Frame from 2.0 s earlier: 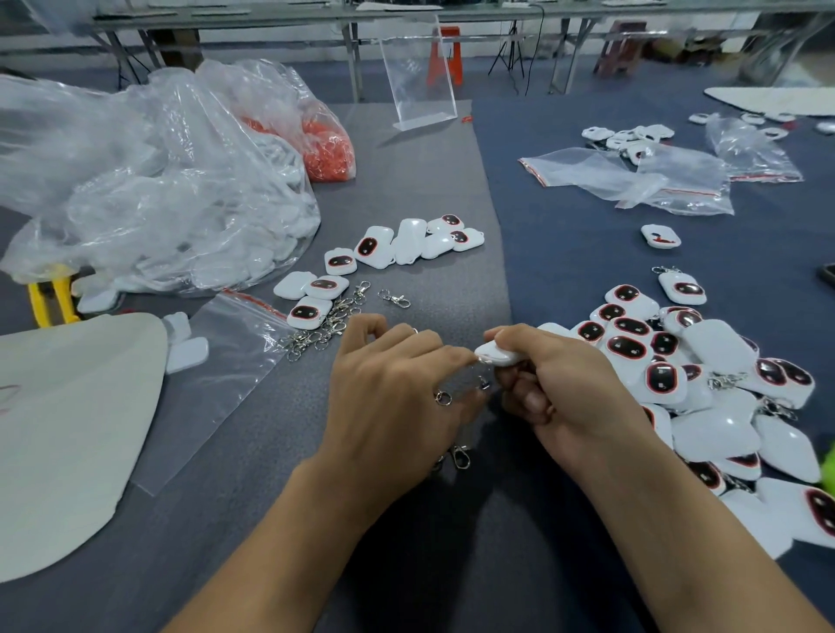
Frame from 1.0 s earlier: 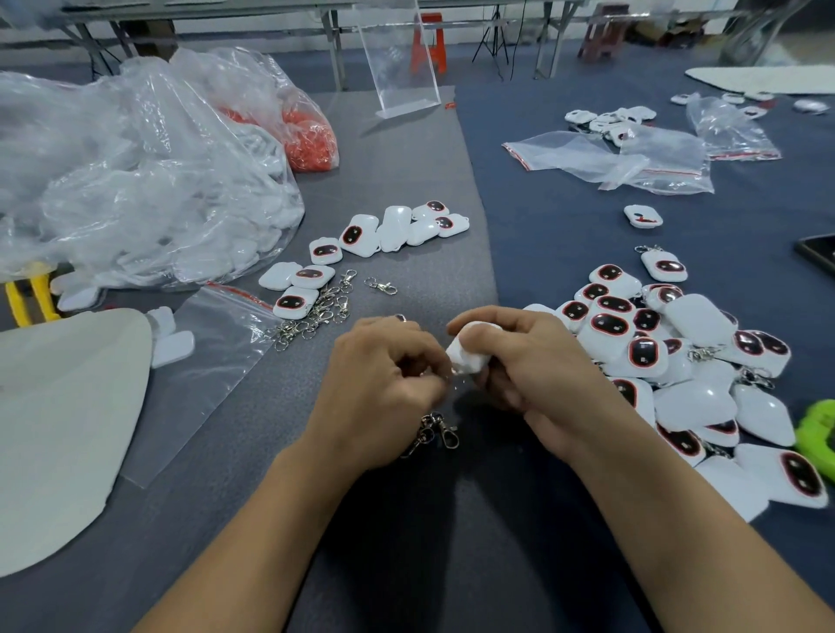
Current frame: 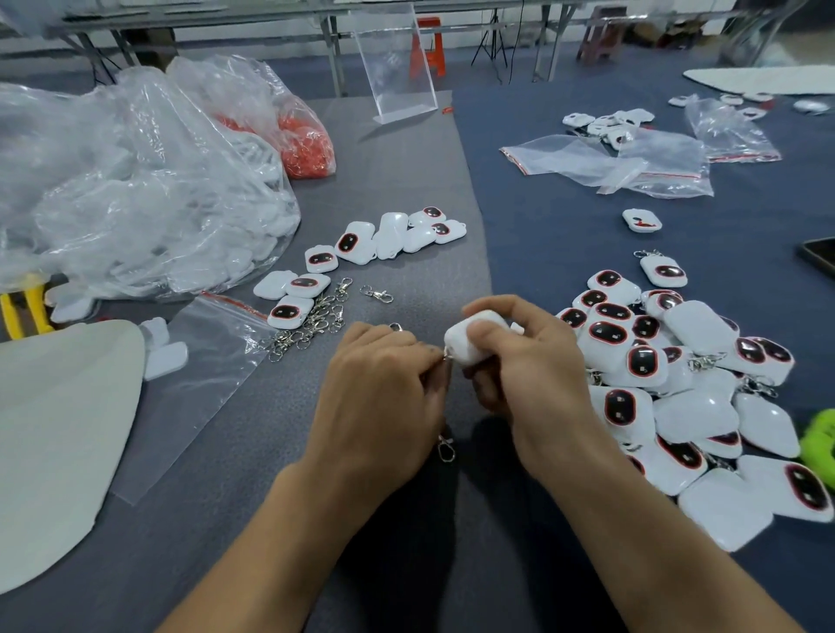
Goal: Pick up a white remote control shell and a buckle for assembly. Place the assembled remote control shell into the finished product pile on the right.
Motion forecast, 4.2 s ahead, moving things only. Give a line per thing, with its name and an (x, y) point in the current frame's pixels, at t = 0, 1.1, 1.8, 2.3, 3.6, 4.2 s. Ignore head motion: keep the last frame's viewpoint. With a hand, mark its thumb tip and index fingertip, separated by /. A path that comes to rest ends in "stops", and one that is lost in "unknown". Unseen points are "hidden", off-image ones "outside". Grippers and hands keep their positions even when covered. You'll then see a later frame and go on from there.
white remote control shell: (474, 338) (468, 330) (463, 348) (470, 346) (550, 285) (550, 285)
white remote control shell: (290, 312) (290, 312) (290, 312) (290, 312) (296, 320) (443, 306)
metal swivel buckle: (446, 355) (443, 337) (438, 368) (445, 367) (549, 309) (549, 309)
left hand: (440, 364)/(434, 385) (450, 344)/(460, 352) (431, 369)/(421, 389) (437, 375)/(433, 393) (297, 321)/(289, 310) (390, 319)/(402, 289)
right hand: (472, 331)/(463, 318) (468, 325)/(459, 313) (459, 338)/(447, 332) (463, 336)/(453, 332) (397, 368)/(369, 356) (438, 291)/(410, 308)

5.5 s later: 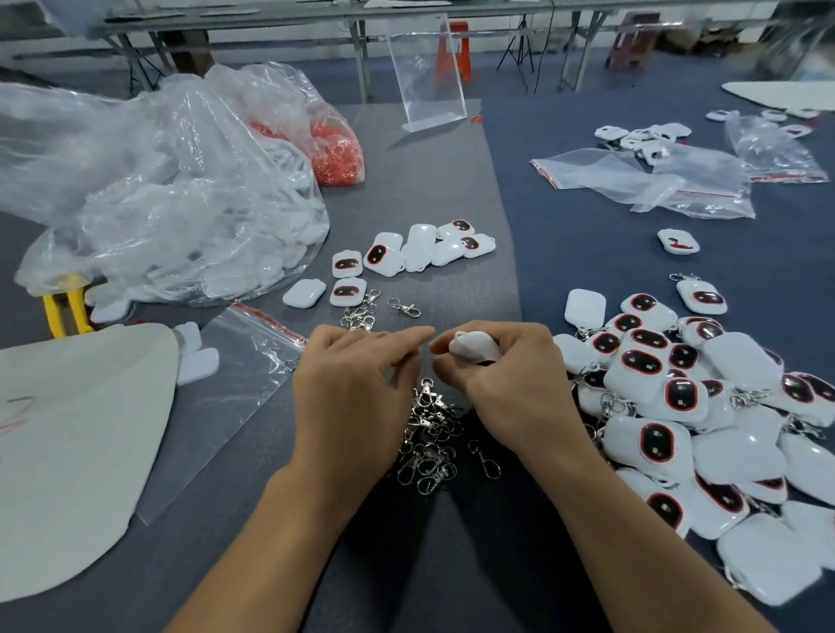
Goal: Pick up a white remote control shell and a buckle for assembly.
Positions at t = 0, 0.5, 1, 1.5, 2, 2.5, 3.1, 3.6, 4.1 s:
white remote control shell: (475, 346) (494, 337) (489, 344) (497, 343) (496, 345) (485, 350) (473, 365) (472, 370) (487, 355)
metal swivel buckle: (428, 347) (444, 344) (443, 352) (453, 362) (450, 366) (432, 376) (444, 385) (443, 381) (449, 348)
left hand: (414, 351)/(426, 326) (442, 358)/(445, 343) (443, 360)/(444, 356) (450, 371)/(454, 362) (444, 377)/(454, 374) (444, 380)/(444, 379) (433, 386)/(445, 394) (440, 384)/(447, 377) (463, 366)/(453, 346)
right hand: (435, 361)/(434, 353) (442, 352)/(447, 353) (444, 356)/(445, 356) (451, 366)/(449, 363) (445, 373)/(448, 372) (463, 353)/(468, 337) (461, 357)/(463, 350) (464, 365)/(465, 359) (483, 348)/(465, 348)

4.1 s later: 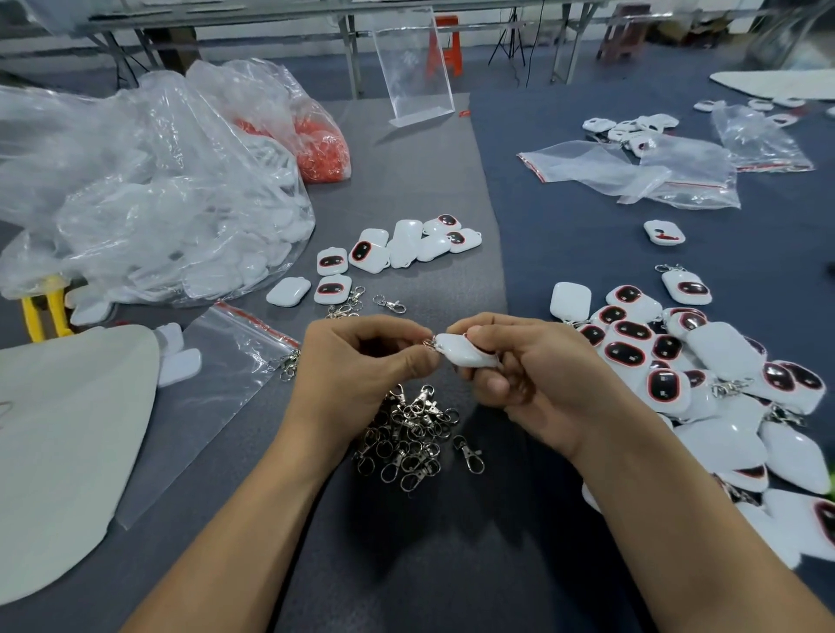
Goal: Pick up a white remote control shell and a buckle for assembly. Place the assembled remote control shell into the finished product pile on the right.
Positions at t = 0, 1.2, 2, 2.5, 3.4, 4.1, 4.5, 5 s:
white remote control shell: (466, 350) (460, 342) (467, 336) (454, 337) (570, 299) (598, 337) stops
white remote control shell: (433, 247) (433, 247) (433, 247) (433, 247) (433, 247) (433, 247) (433, 247) (438, 292)
white remote control shell: (403, 252) (403, 252) (403, 252) (403, 252) (403, 252) (403, 252) (403, 252) (382, 266)
metal swivel buckle: hidden hidden hidden hidden hidden (363, 331) (365, 330) (332, 313)
left hand: (443, 361)/(434, 342) (442, 360)/(434, 374) (442, 349)/(443, 368) (426, 381)/(422, 393) (420, 338)/(417, 332) (347, 330)/(357, 334) (359, 331)/(359, 330) (334, 306)/(334, 317)
right hand: (466, 343)/(447, 344) (455, 334)/(444, 329) (477, 316)/(463, 311) (440, 332)/(425, 325) (544, 297)/(537, 310) (467, 367)/(444, 358) (419, 295)/(438, 251) (393, 273)/(392, 281)

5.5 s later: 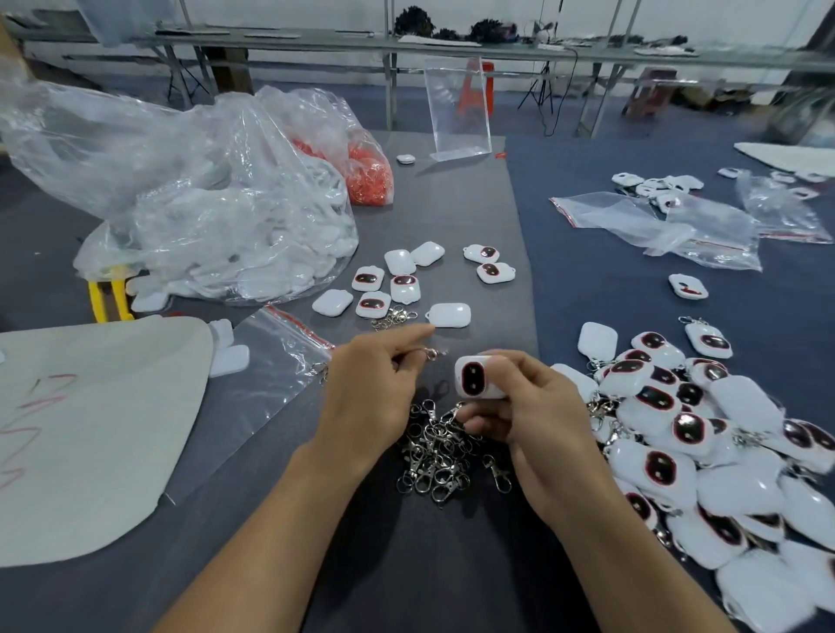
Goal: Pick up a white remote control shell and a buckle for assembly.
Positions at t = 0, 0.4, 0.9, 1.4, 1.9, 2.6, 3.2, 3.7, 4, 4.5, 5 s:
white remote control shell: (479, 376) (509, 365) (510, 370) (511, 366) (510, 374) (513, 382) (484, 373) (480, 382) stops
metal swivel buckle: (432, 352) (441, 372) (462, 366) (459, 381) (459, 395) (463, 409) (435, 386) (457, 401) stops
left hand: (421, 352)/(431, 325) (445, 365)/(446, 357) (452, 372)/(463, 356) (452, 383)/(461, 376) (451, 393)/(459, 388) (451, 413)/(466, 403) (441, 394)/(436, 395) (454, 405)/(464, 397) (459, 405)/(466, 386) (461, 402)/(461, 395) (461, 400)/(455, 401)
right hand: (484, 364)/(472, 368) (472, 386)/(466, 381) (463, 370)/(465, 380) (452, 378)/(459, 379) (457, 389)/(463, 392) (465, 408)/(467, 410) (470, 390)/(479, 382) (478, 380)/(481, 368) (481, 385)/(477, 376) stops

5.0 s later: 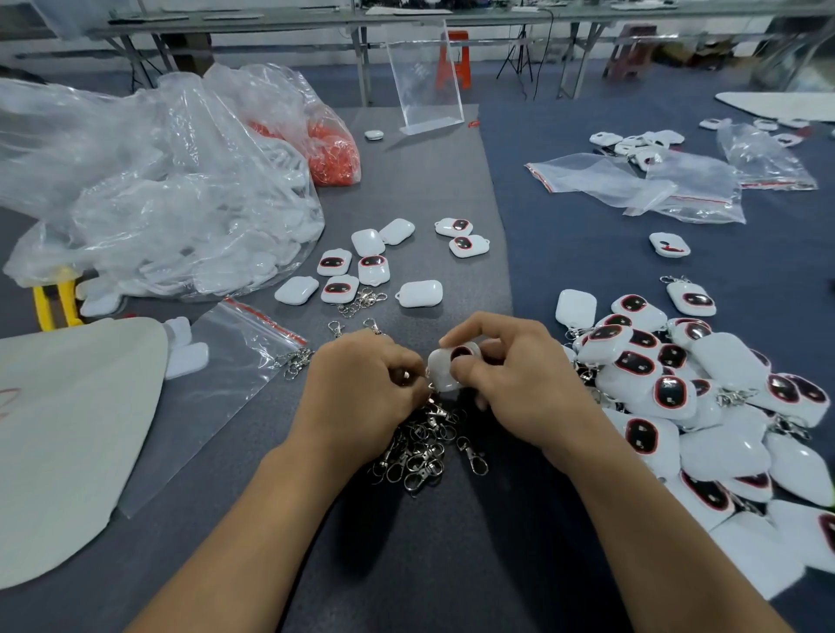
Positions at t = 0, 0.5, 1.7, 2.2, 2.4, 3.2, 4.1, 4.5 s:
white remote control shell: (453, 367) (465, 362) (460, 352) (471, 379) (473, 376) (470, 374) (465, 385) (465, 388)
metal swivel buckle: (428, 386) (431, 366) (413, 359) (423, 371) (424, 372) (430, 367) (425, 369) (422, 373)
left hand: (431, 382)/(425, 383) (431, 357)/(435, 345) (413, 355)/(414, 339) (419, 371)/(423, 347) (414, 372)/(429, 342) (421, 364)/(434, 351) (423, 378)/(429, 365) (411, 393)/(421, 378)
right hand: (457, 363)/(444, 355) (466, 359)/(453, 350) (458, 352)/(450, 334) (425, 374)/(422, 372) (428, 368)/(423, 368) (429, 354)/(428, 357) (421, 359)/(422, 362) (421, 375)/(420, 367)

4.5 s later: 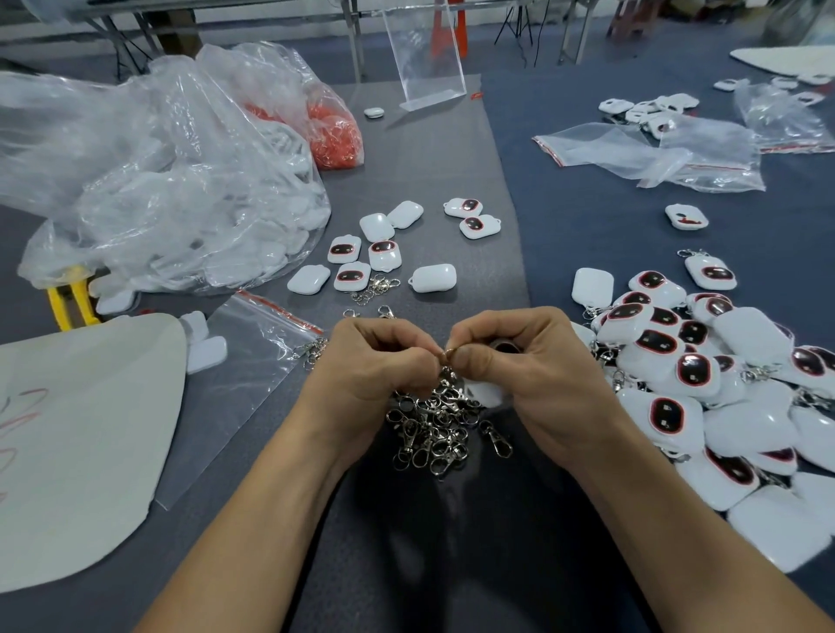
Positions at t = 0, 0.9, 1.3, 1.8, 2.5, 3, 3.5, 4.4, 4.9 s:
white remote control shell: (491, 376) (481, 337) (473, 350) (468, 359) (478, 341) (478, 366) (475, 375) (469, 383) (470, 332)
metal swivel buckle: (446, 363) (445, 370) (448, 372) (447, 380) (448, 377) (450, 360) (448, 356) (443, 354) (442, 366)
left hand: (436, 383)/(445, 367) (443, 366)/(444, 367) (445, 368)/(451, 364) (451, 362)/(442, 369) (447, 368)/(454, 357) (441, 361)/(450, 361) (443, 358)/(451, 349) (434, 365)/(442, 368) (444, 367)/(442, 361)
right hand: (445, 364)/(445, 357) (459, 348)/(481, 318) (464, 345)/(455, 327) (457, 351)/(449, 339) (473, 340)/(459, 318) (453, 350)/(452, 348) (449, 348)/(447, 351) (444, 356)/(441, 358) (466, 334)/(475, 312)

